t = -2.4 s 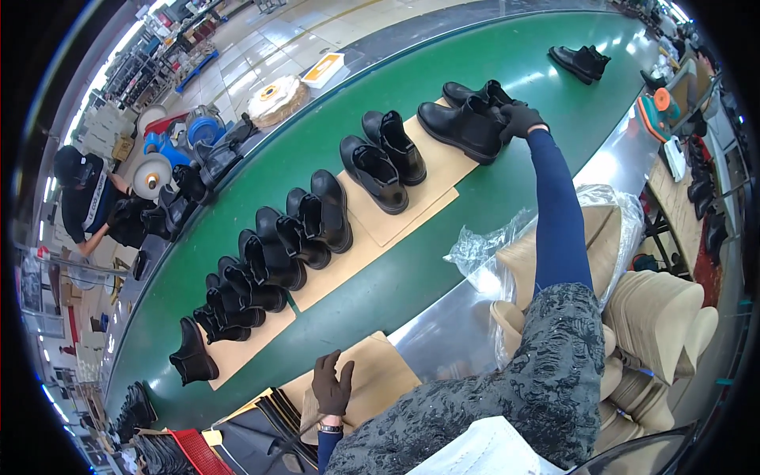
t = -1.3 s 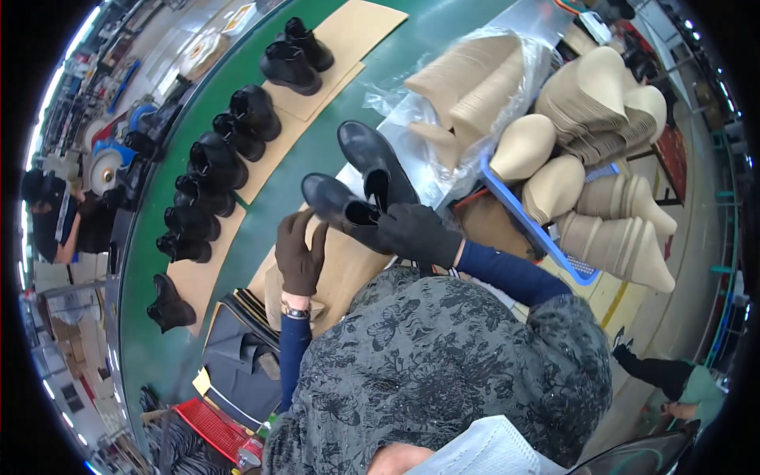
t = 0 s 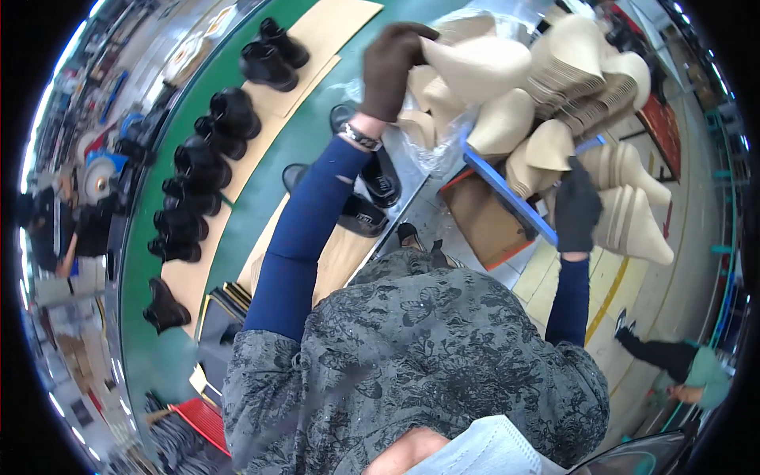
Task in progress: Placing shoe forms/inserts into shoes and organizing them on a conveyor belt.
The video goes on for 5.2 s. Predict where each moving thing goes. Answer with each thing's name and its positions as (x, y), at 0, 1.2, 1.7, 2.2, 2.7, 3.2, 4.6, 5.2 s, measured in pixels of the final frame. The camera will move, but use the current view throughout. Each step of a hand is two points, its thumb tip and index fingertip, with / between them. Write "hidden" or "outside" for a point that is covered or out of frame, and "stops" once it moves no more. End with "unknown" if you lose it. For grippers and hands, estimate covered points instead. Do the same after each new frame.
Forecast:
beige molded shoe insert: (477, 67) (227, 390) (229, 367) (216, 377) (215, 379) hidden hidden hidden
beige molded shoe insert: (550, 145) (304, 105) stops
dark gray tissue paper sheet: hidden (232, 365) (227, 344) (219, 356) (209, 345) (173, 333) (184, 277) (209, 242)
left hand: (422, 46)/(426, 35) (253, 391)/(234, 387) (262, 363)/(242, 363) (222, 378)/(229, 378) (234, 370)/(211, 366) (187, 347)/(184, 332) (161, 295)/(145, 260) (163, 236)/(177, 214)
right hand: (566, 176)/(567, 157) (249, 352)/(225, 348) (263, 343)/(250, 352) (264, 359)/(247, 369) (237, 364)/(232, 359) (192, 349)/(170, 306) (214, 267)/(216, 266) (256, 254)/(250, 170)

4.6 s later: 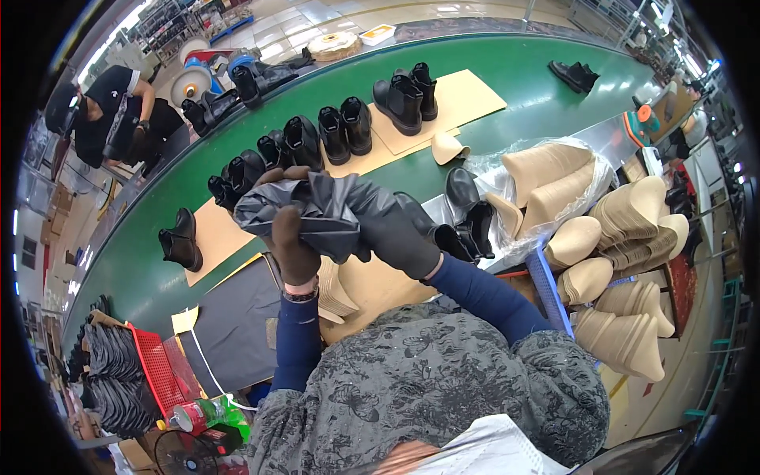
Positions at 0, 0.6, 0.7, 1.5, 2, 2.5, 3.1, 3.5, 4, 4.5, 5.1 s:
black leather ankle boot: (430, 228) (430, 228) (430, 228) (415, 230) (401, 245) (367, 279) (358, 231) (381, 208) (401, 242) stops
dark gray tissue paper sheet: (311, 211) (343, 202) (368, 206) hidden hidden hidden hidden hidden hidden hidden hidden
left hand: (284, 209)/(276, 169) (305, 164)/(328, 157) (332, 172)/(346, 160) (449, 263)/(450, 261) (372, 235)/(355, 196) (264, 385)/(252, 307) (299, 285)/(254, 152) (321, 205)/(310, 122) (399, 246)/(393, 231) (396, 242)/(393, 236) (405, 246)/(393, 233)
right hand: (345, 224)/(338, 226) (392, 238)/(420, 171) (374, 260)/(401, 188) (457, 283)/(467, 274) (409, 268)/(395, 257) (411, 255)/(398, 240) (464, 264)/(449, 242) (424, 256)/(415, 231) (419, 249)/(416, 238) (398, 238)/(400, 229) (422, 228)/(410, 216)

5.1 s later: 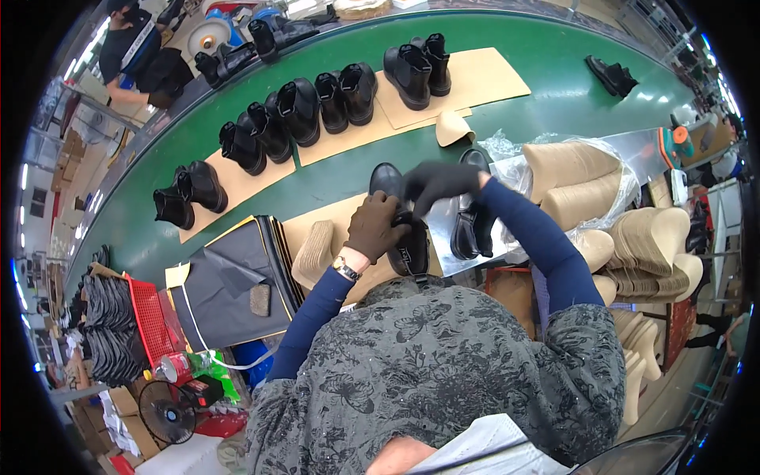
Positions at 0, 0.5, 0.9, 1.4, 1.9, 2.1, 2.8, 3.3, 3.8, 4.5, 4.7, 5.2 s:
beige molded shoe insert: (452, 128) (307, 187) (182, 259) (211, 288) (226, 278) (227, 277) (202, 264) hidden hidden hidden hidden hidden
dark gray tissue paper sheet: (232, 279) (232, 279) (232, 279) (232, 279) (232, 268) (234, 275) (231, 260) (227, 296) (262, 185) (356, 159) (365, 154) (333, 161)
left hand: (402, 224)/(393, 208) (333, 214)/(320, 206) (193, 265)/(181, 260) (238, 300)/(233, 288) (256, 301)/(242, 287) (265, 306)/(242, 289) (212, 280)/(207, 277) (204, 276)/(201, 270) (247, 213)/(229, 186) (339, 205)/(298, 113) (244, 117)/(266, 88) (329, 164)/(306, 127)
right hand: (424, 208)/(414, 193) (451, 116)/(445, 112) (286, 265)/(249, 260) (278, 305)/(264, 296) (283, 305)/(263, 299) (282, 294)/(266, 294) (236, 294)/(229, 293) (221, 305)/(206, 290) (259, 205)/(272, 169) (317, 215)/(292, 183) (317, 279)/(306, 237) (355, 219)/(376, 169)

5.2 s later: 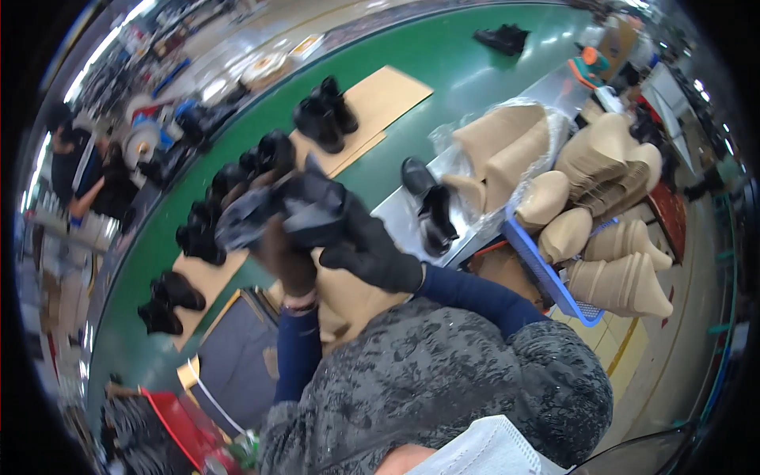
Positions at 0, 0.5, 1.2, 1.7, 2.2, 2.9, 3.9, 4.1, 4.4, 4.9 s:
black leather ankle boot: (430, 204) (430, 204) (424, 206) (418, 205) (416, 205) (330, 287) (330, 238) (379, 190) (407, 198) (416, 204)
dark gray tissue paper sheet: (285, 211) (343, 204) (485, 211) (441, 214) hidden hidden hidden hidden hidden hidden
left hand: (283, 217)/(254, 196) (317, 202)/(302, 131) (433, 224)/(432, 221) (433, 260)/(430, 252) (377, 216)/(350, 171) (245, 288)/(203, 222) (244, 334)/(178, 197) (331, 176)/(315, 140) (402, 188)/(397, 167) (416, 199)/(407, 191)
right hand: (324, 255)/(324, 208) (401, 202)/(366, 193) (521, 188)/(513, 187) (437, 215)/(441, 210) (435, 225)/(430, 208) (352, 254)/(346, 225) (375, 200)/(378, 172) (410, 209)/(412, 182) (410, 218)/(409, 210) (417, 202)/(412, 186)

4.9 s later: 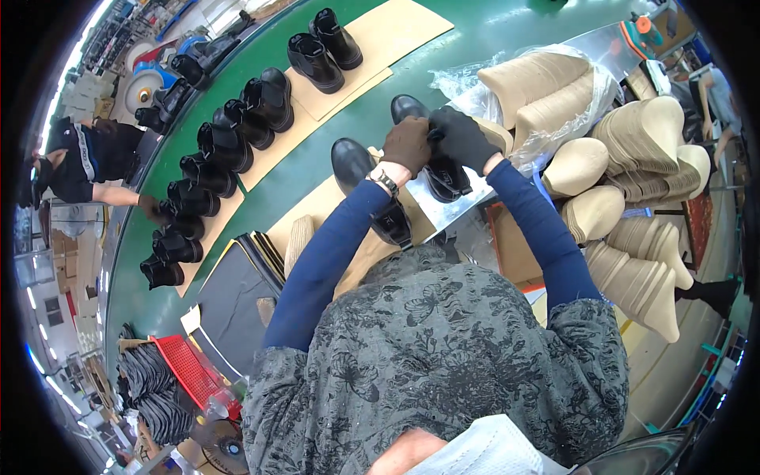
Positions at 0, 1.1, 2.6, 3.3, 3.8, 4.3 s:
black leather ankle boot: (370, 190) (374, 191) (350, 29) stops
black leather ankle boot: (432, 148) (427, 142) (377, 12) stops
beige molded shoe insert: hidden (301, 250) (301, 250) (211, 315) (237, 316) (237, 314)
small gray-brown block: hidden hidden (263, 318) (263, 318) (281, 317) (262, 316)
left hand: (432, 142)/(423, 131) (374, 186)/(374, 171) (301, 276)/(285, 275) (234, 330)/(231, 327) (270, 329)/(258, 320) (273, 323)/(257, 314)
right hand: (433, 145)/(429, 127) (451, 198)/(431, 180) (338, 79)/(325, 60) (318, 276)/(280, 268) (294, 300)/(279, 311) (282, 301)/(261, 309)

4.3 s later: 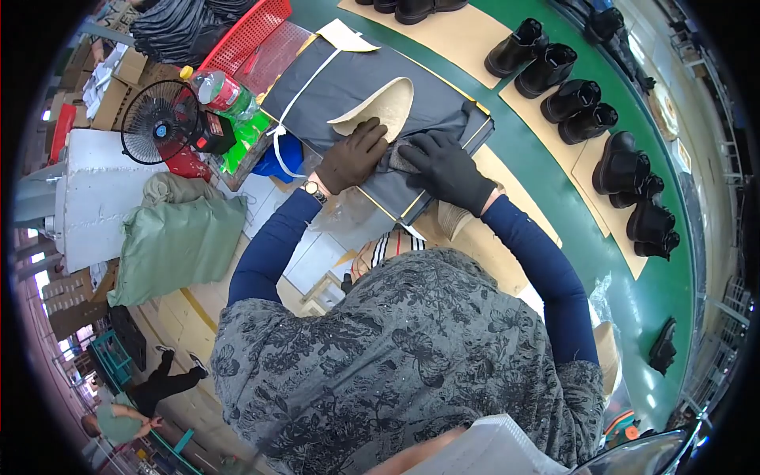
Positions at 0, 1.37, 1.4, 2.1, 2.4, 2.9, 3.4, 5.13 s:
dark gray tissue paper sheet: (422, 125) (502, 94) (513, 106) (626, 303) (662, 302) (627, 240) (599, 291) (579, 338)
left hand: (376, 157)/(387, 138) (462, 115)/(467, 109) (471, 121)/(476, 114) (588, 243)/(615, 161) (591, 272)/(651, 170) (604, 134)/(615, 110) (595, 247)/(602, 229) (578, 293)/(582, 291)
right hand: (418, 175)/(404, 149) (443, 137)/(496, 97) (469, 137)/(509, 104) (560, 245)/(596, 216) (586, 244)/(622, 236) (544, 235)/(549, 217) (589, 263)/(577, 239) (587, 310)/(592, 289)

